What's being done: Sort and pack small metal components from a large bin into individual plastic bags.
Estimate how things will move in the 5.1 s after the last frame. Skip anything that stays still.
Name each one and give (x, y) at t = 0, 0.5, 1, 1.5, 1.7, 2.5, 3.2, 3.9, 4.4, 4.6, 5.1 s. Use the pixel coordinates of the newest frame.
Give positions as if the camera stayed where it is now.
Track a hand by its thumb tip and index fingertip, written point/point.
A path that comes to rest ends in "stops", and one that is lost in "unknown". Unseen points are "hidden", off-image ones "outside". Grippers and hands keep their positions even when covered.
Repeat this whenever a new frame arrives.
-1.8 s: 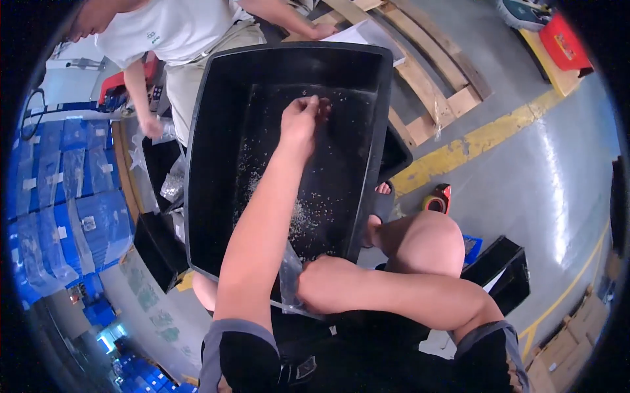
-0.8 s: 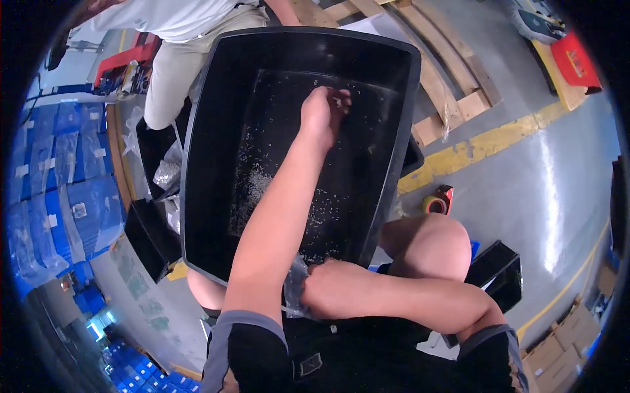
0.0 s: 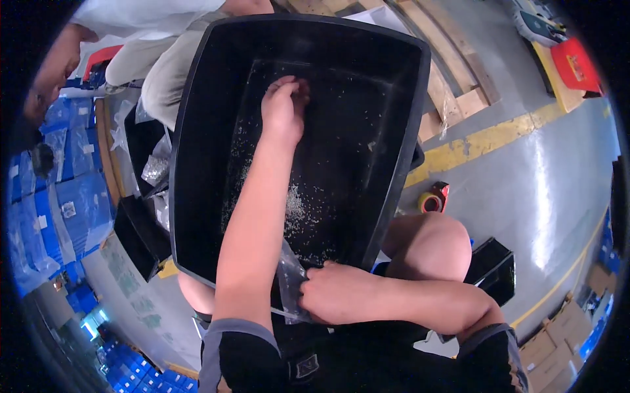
left hand: (294, 79)/(297, 74) (337, 98)/(331, 91) (329, 89)/(321, 88) (331, 87)/(336, 91) (339, 88)/(330, 88) (349, 79)/(339, 80) (347, 103)/(350, 108) (322, 151)/(323, 148) (357, 142)/(350, 132) (348, 143)/(338, 129) (351, 125)/(345, 121)
right hand: (319, 309)/(326, 305) (318, 309)/(323, 306) (318, 308)/(321, 304) (318, 307)/(322, 304) (317, 307)/(320, 302) (313, 301)/(307, 298) (321, 305)/(324, 302) stops

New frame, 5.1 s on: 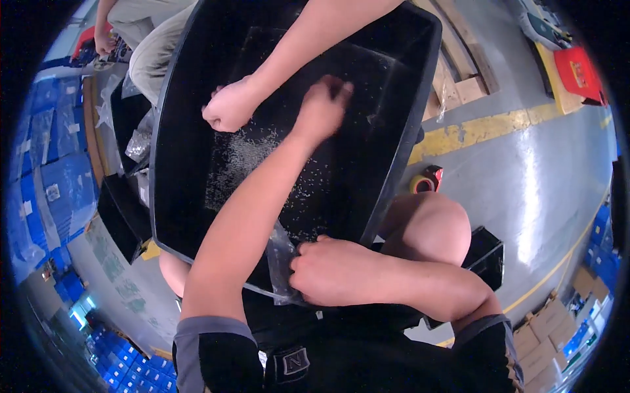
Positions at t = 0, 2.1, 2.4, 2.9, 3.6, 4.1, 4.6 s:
clear plastic bag: (280, 255) (268, 212) (273, 208) (286, 268) (381, 319) (386, 304) (382, 306)
large black plastic bin: (295, 132) (327, 108) (337, 111) (294, 128) stops
left hand: (352, 97)/(345, 93) (157, 275)/(158, 266) (155, 264)/(167, 245) (160, 258)/(160, 247) (145, 243)/(147, 235) (226, 220)/(227, 209) (258, 79)/(253, 67)
right hand: (313, 289)/(319, 283) (321, 256)/(325, 253) (324, 252)/(332, 249) (325, 303)/(334, 294) (492, 311)/(487, 316) (516, 276)/(505, 289) (504, 290)/(482, 304)

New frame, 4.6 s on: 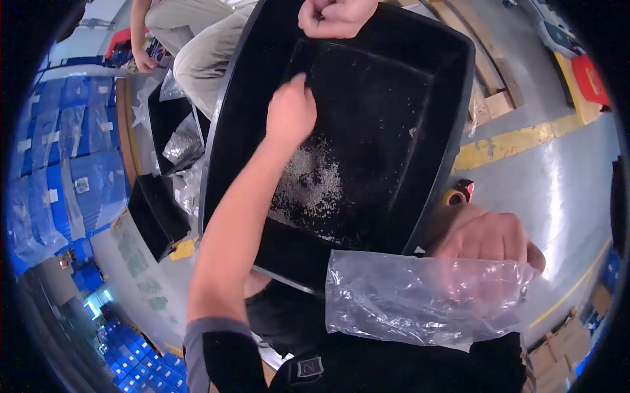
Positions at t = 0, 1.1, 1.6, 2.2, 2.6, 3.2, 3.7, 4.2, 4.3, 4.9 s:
clear plastic bag: (425, 299) (430, 293) (408, 289) (403, 274) (408, 280) (351, 296) (395, 312) (414, 316) stops
left hand: (306, 92)/(301, 80) (333, 160)/(324, 166) (313, 109)/(314, 105) (321, 52)/(325, 51) (284, 71)/(286, 74) (137, 275)/(132, 283) (186, 241)/(193, 233) (196, 243)/(199, 239) stops
right hand: (529, 281)/(511, 295) (521, 290)/(503, 299) (508, 285)/(490, 300) (504, 280)/(486, 295) (502, 282)/(485, 295) (358, 315)/(354, 302) (496, 313)/(477, 328) (516, 301)/(502, 316) (523, 296)/(505, 314) (523, 295)/(501, 311)

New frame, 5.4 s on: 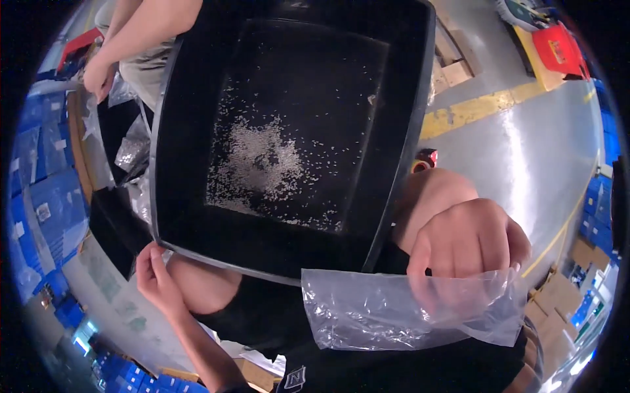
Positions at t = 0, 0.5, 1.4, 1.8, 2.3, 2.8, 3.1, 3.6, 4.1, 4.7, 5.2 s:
clear plastic bag: (411, 309) (397, 310) (239, 339) (247, 342) (279, 358) (307, 323) (309, 314) (296, 304) (287, 308) (259, 281) (265, 280)
left hand: (152, 252)/(154, 246) (162, 301)/(163, 292) (217, 353)/(229, 363) (250, 358)/(240, 369) (294, 384)/(285, 384) (296, 352)/(292, 350) (292, 341)/(288, 339) (296, 335)/(289, 330) (270, 312)/(260, 320) (245, 293)/(238, 303) (242, 297)/(234, 309)
right hand: (519, 271)/(498, 290) (452, 303)/(445, 304) (354, 313)/(355, 298) (307, 367)/(287, 371) (311, 374)/(311, 375) (339, 343)/(342, 341) (335, 338)/(340, 334) (332, 329)/(334, 325) (321, 336)/(315, 332) (426, 110)/(411, 99) unknown

